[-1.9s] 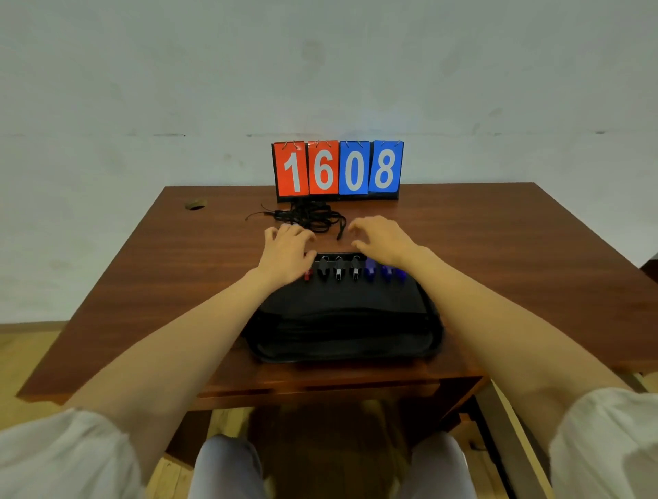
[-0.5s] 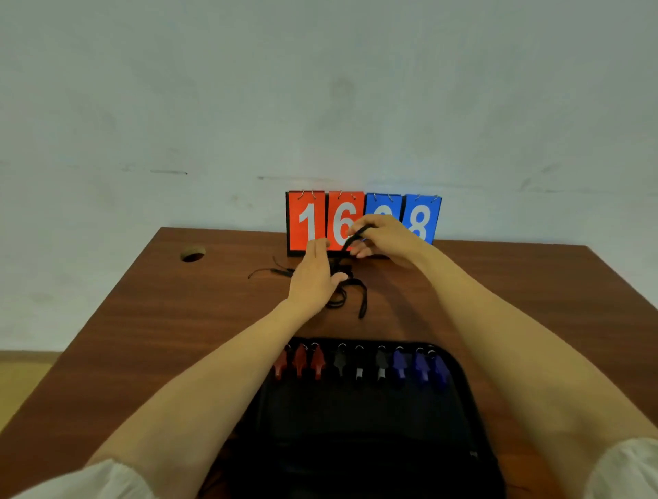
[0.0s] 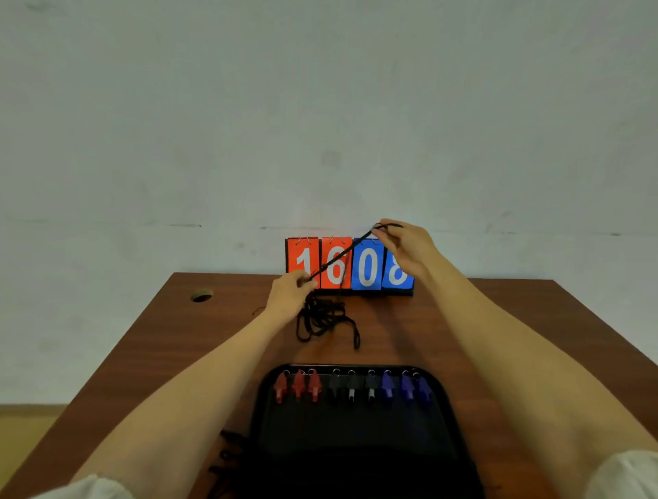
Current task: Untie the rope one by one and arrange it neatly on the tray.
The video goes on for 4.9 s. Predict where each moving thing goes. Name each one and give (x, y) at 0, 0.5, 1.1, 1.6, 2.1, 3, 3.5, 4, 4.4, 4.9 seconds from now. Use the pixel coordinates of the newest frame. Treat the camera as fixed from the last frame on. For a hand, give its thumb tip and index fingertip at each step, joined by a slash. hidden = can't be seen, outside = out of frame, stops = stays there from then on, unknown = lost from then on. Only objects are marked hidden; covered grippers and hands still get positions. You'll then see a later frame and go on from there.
black lanyard rope: (327, 264) (400, 288) (359, 265) (356, 280) (350, 285) (373, 328) (361, 419) (369, 475) (368, 474) (360, 477)
left hand: (315, 281)/(312, 285) (315, 305)/(303, 272) (351, 288)/(343, 277) (346, 256)/(359, 248) (344, 284)/(349, 262) (294, 334)/(299, 334) (270, 414)/(276, 416) (275, 456)/(276, 459) (274, 462)/(276, 463) (288, 470)/(284, 448)
right hand: (387, 228)/(378, 223) (392, 242)/(383, 243) (395, 262)/(395, 243) (357, 255)/(356, 252) (366, 254)/(362, 252) (464, 311)/(462, 326) (458, 415)/(461, 425) (473, 461)/(480, 473) (471, 470)/(478, 469) (464, 470)/(463, 449)

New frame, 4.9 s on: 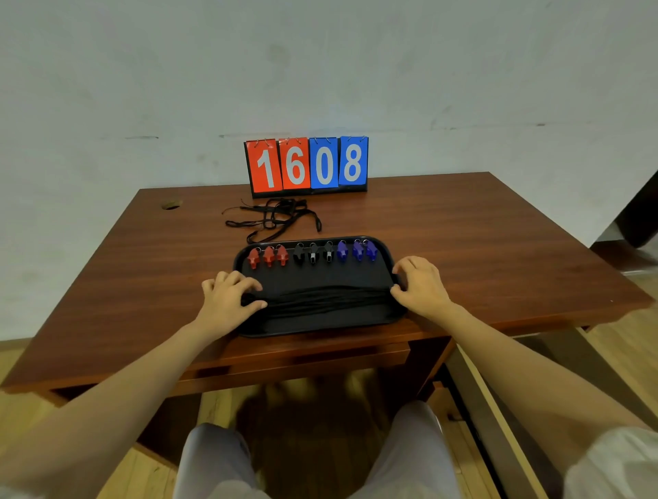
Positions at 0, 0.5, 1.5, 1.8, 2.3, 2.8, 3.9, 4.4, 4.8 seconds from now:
black lanyard rope: hidden hidden (274, 205) (274, 205) (273, 206) (258, 169) (297, 162) (304, 204) (311, 254)
left hand: (264, 299)/(259, 288) (271, 308)/(281, 291) (261, 212)/(265, 207) (259, 219)/(259, 214) (253, 208)/(256, 213) (221, 171)/(228, 176) (224, 166)/(224, 172) (219, 209)/(219, 211) (220, 257)/(223, 260)
right hand: (394, 285)/(395, 274) (389, 297)/(373, 285) (308, 204)/(303, 189) (298, 206)/(290, 202) (300, 210)/(296, 208) (286, 164)/(286, 172) (374, 151)/(378, 157) (389, 192)/(388, 196) (401, 245)/(402, 247)

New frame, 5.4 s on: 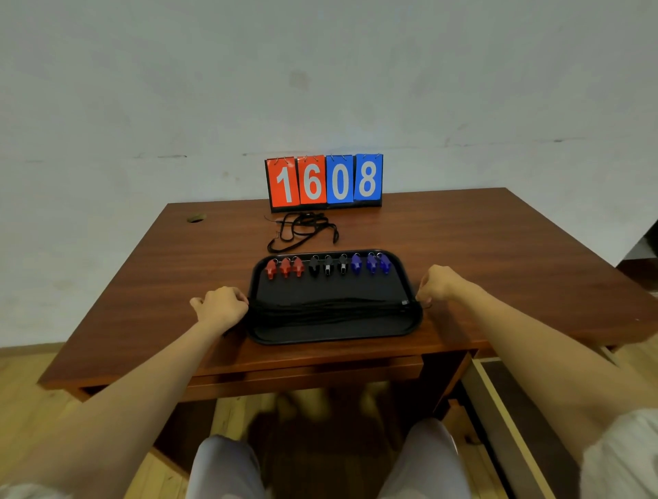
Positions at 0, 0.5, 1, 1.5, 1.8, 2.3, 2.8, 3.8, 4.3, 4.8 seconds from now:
black lanyard rope: hidden hidden (300, 236) (300, 236) (300, 236) (300, 236) (278, 222) (319, 137) (331, 198) (327, 269)
left hand: (236, 303)/(247, 307) (241, 305)/(248, 304) (289, 313)/(292, 293) (306, 300)/(303, 281) (299, 251)/(298, 239) (274, 239)/(266, 235) (268, 219)/(268, 223) (268, 157)/(272, 156) (265, 201)/(264, 208) (249, 271)/(252, 278)
right hand: (421, 299)/(424, 305) (415, 295)/(419, 298) (391, 307)/(387, 295) (374, 295)/(368, 279) (342, 247)/(338, 235) (299, 233)/(292, 228) (291, 225)/(285, 215) (388, 122)/(379, 125) (405, 187)/(403, 194) (405, 261)/(407, 269)

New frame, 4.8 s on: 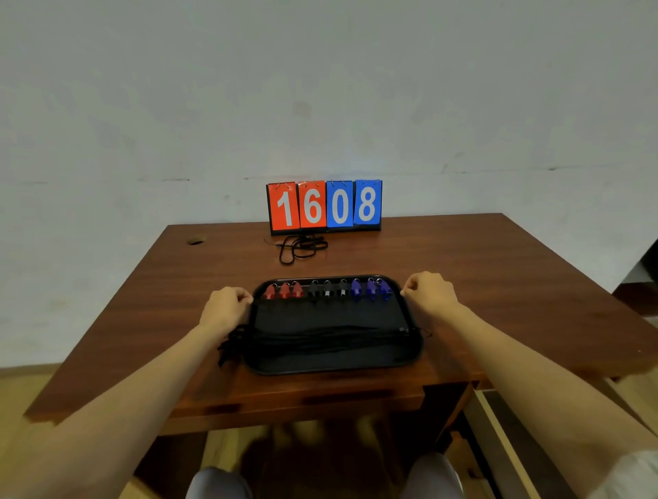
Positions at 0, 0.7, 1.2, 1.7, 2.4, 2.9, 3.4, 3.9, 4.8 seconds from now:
black lanyard rope: (327, 296) (333, 329) (332, 328) (330, 331) hidden hidden hidden hidden hidden
black lanyard rope: (305, 245) (305, 245) (305, 245) (305, 245) (305, 245) (305, 245) (281, 248) (294, 210) (308, 175)
left hand: (248, 298)/(251, 304) (254, 322)/(256, 327) (259, 318)/(260, 323) (278, 322)/(278, 321) (290, 248)/(289, 247) (264, 243)/(270, 236) (270, 239)/(272, 242) (298, 201)/(297, 198) (263, 181)/(263, 188)
right hand: (406, 289)/(408, 297) (418, 319)/(417, 324) (414, 316)/(413, 316) (402, 313)/(397, 312) (330, 242)/(326, 231) (293, 239)/(289, 233) (279, 242)/(282, 240) (291, 186)/(289, 189) (363, 163)/(355, 166)

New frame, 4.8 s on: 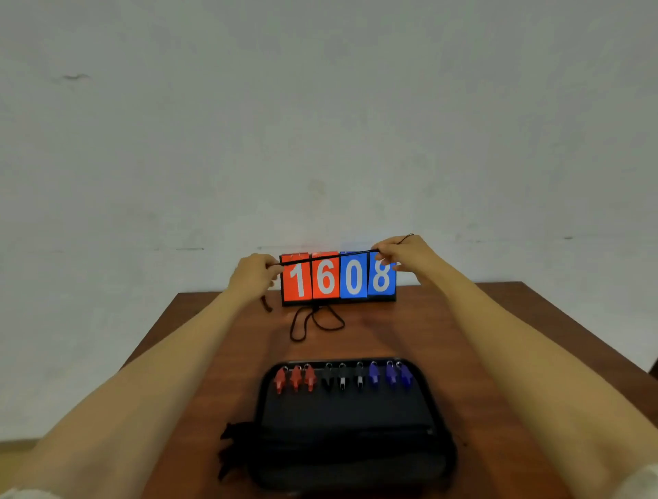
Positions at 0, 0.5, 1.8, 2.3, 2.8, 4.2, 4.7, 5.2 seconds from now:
black lanyard rope: (325, 257) (341, 358) (355, 455) (354, 453) (347, 451) hidden hidden hidden
black lanyard rope: (314, 317) (314, 317) (314, 317) (314, 317) (314, 317) (315, 321) (321, 315) (328, 299)
left hand: (280, 265)/(279, 270) (285, 363)/(272, 374) (281, 451)/(274, 454) (277, 459)/(272, 450) (311, 451)/(309, 435) (299, 320)/(298, 312) (310, 315)/(313, 315) (318, 292)/(326, 289)
right hand: (382, 248)/(374, 250) (407, 352)/(408, 352) (444, 444)/(451, 447) (449, 442)/(449, 429) (395, 437)/(388, 413) (322, 317)/(321, 314) (328, 309)/(326, 311) (345, 292)/(335, 276)

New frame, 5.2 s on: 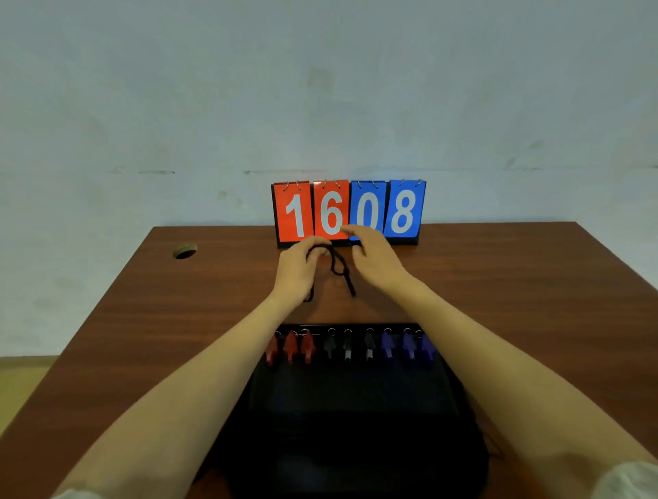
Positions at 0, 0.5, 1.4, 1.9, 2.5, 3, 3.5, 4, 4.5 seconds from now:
black tray with whistles: (355, 409) (355, 409) (355, 409) (355, 409) (355, 409) (355, 409) (355, 409) (334, 392) (327, 380)
black lanyard rope: (333, 255) (353, 229) (331, 349) (350, 438) (358, 442) (350, 435) hidden hidden hidden
left hand: (319, 246)/(331, 242) (332, 211)/(345, 211) (318, 353)/(324, 363) (260, 434)/(251, 444) (257, 430)/(258, 428) (290, 457)/(289, 403) outside/(352, 490) (297, 473)/(305, 461) (264, 409)/(250, 417)
right hand: (356, 246)/(343, 222) (370, 193)/(375, 197) (483, 305)/(472, 301) (480, 418)/(472, 427) (486, 448)/(478, 453) (442, 473)/(427, 414) (458, 420)/(453, 391) (443, 406)/(442, 376) (413, 378)/(415, 359)

